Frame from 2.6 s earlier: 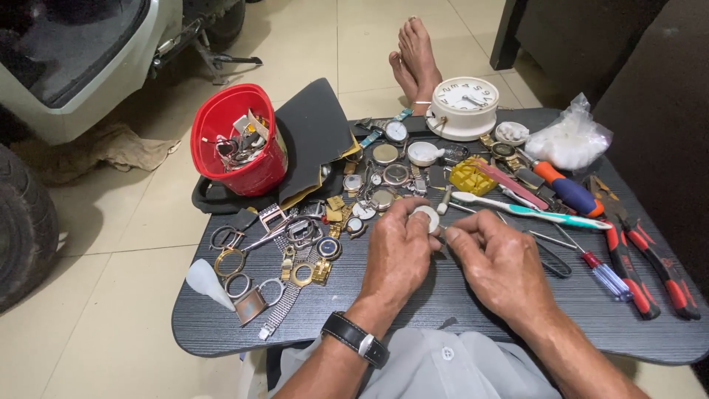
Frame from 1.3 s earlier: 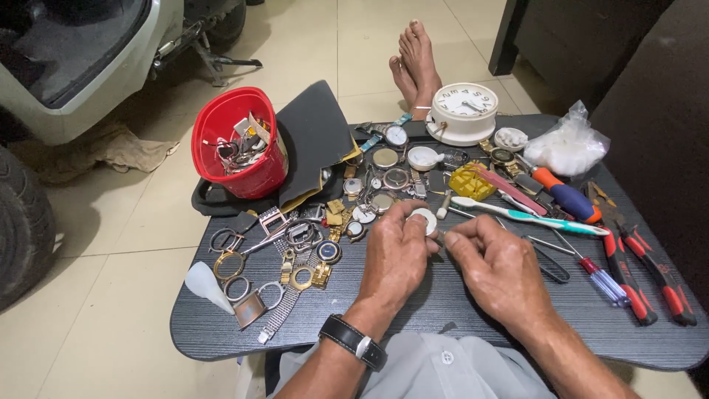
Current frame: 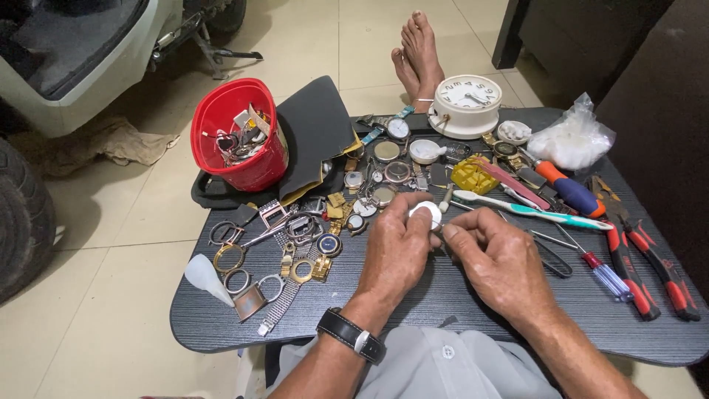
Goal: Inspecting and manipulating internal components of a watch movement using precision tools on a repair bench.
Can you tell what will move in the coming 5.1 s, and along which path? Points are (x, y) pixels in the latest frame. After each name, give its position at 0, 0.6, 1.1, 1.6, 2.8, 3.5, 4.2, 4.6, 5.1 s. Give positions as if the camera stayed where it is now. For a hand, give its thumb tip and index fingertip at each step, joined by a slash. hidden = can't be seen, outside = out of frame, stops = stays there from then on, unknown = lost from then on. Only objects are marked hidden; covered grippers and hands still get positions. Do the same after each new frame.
round white watch movement: (425, 214) (425, 217) (428, 221) (389, 205) (413, 218) (413, 218) (417, 218) stops
small silver precision screwdriver: (442, 225) hidden hidden (422, 229) (431, 231) hidden hidden hidden hidden
left hand: (417, 213)/(426, 200) (419, 214)/(430, 202) (418, 219)/(432, 206) (388, 208)/(395, 193) (413, 218)/(415, 203) (411, 215)/(417, 202) (414, 216)/(418, 202) (416, 217)/(421, 204) (416, 218)/(424, 206)
right hand: (450, 233)/(449, 232) (454, 231)/(453, 232) (461, 227)/(458, 224) (440, 241)/(439, 237) (442, 242)/(443, 247) stops

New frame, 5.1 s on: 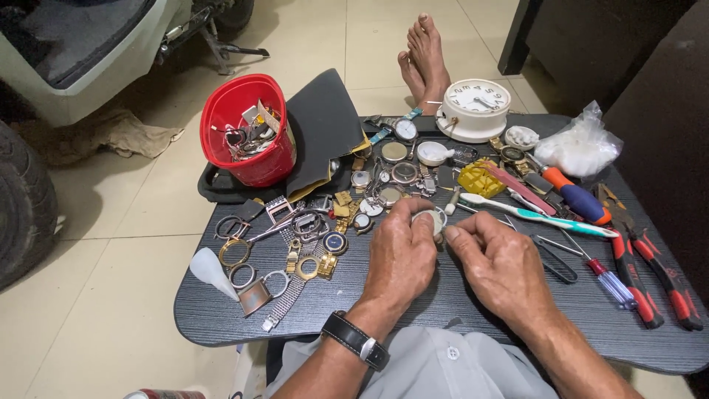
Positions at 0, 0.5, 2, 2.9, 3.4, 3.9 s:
small silver precision screwdriver: hidden hidden (453, 218) (446, 225) stops

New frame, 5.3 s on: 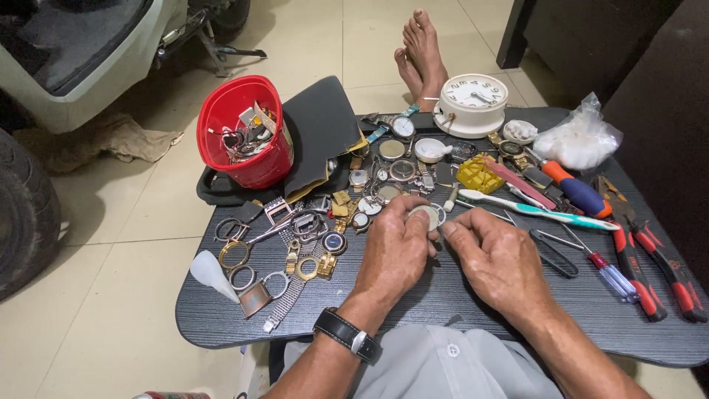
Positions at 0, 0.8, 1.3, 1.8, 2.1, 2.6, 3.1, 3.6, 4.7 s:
left hand: (417, 216)/(426, 205) (418, 218)/(429, 207) (419, 218)/(429, 208) (419, 217)/(430, 207) (418, 211)/(428, 203) (421, 221)/(427, 201) (425, 216)/(434, 200) (430, 224)/(432, 207) (419, 217)/(417, 203)
right hand: (450, 228)/(449, 239) (450, 232)/(447, 242) (451, 235)/(449, 246) (452, 231)/(451, 240) (467, 221)/(463, 227) (450, 231)/(452, 236) (452, 230)/(455, 230) (452, 230)/(455, 229) (452, 235)/(453, 237)

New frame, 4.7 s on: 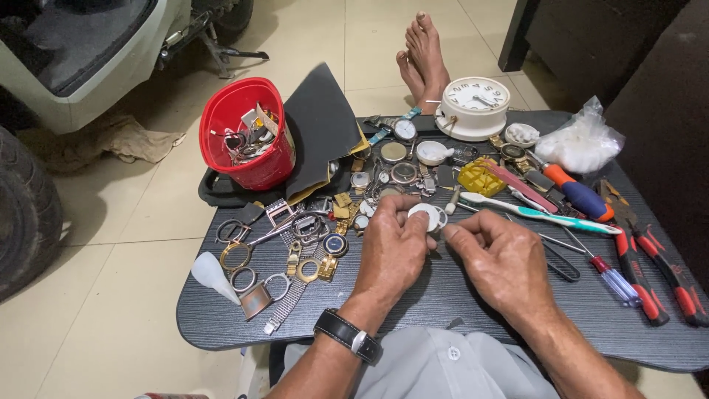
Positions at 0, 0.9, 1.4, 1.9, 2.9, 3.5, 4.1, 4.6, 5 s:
left hand: (418, 218)/(416, 204) (418, 216)/(417, 203) (419, 216)/(417, 202) (420, 215)/(423, 206) (419, 215)/(422, 200) (425, 215)/(430, 202) stops

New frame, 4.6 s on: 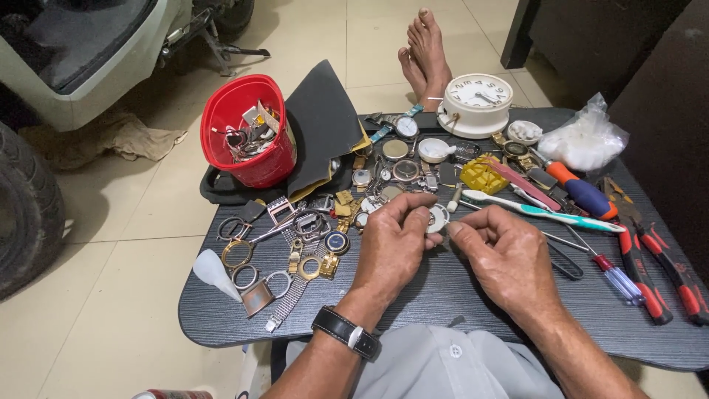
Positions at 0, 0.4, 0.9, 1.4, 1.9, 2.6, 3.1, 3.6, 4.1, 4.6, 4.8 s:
round white watch movement: (435, 217) (433, 218) (430, 217) (420, 212) (417, 210) (419, 211) (428, 219) (427, 218) (427, 219) (433, 222) (432, 223)
black-handled pointed tool: (563, 262) (563, 262) (563, 262) (542, 246) (524, 233) (452, 217) stops
left hand: (420, 212)/(434, 200) (430, 219)/(432, 201) (426, 219)/(429, 201) (422, 214)/(421, 194) (419, 214)/(419, 192) (414, 212)/(413, 193) (424, 218)/(429, 201) (423, 218)/(428, 202) (423, 219)/(428, 203) stops
right hand: (455, 231)/(458, 230) (455, 232)/(458, 231) (456, 231)/(458, 231) (488, 222)/(496, 216) (512, 241)/(531, 225) (459, 222)/(452, 215) (457, 226)/(462, 223) stops

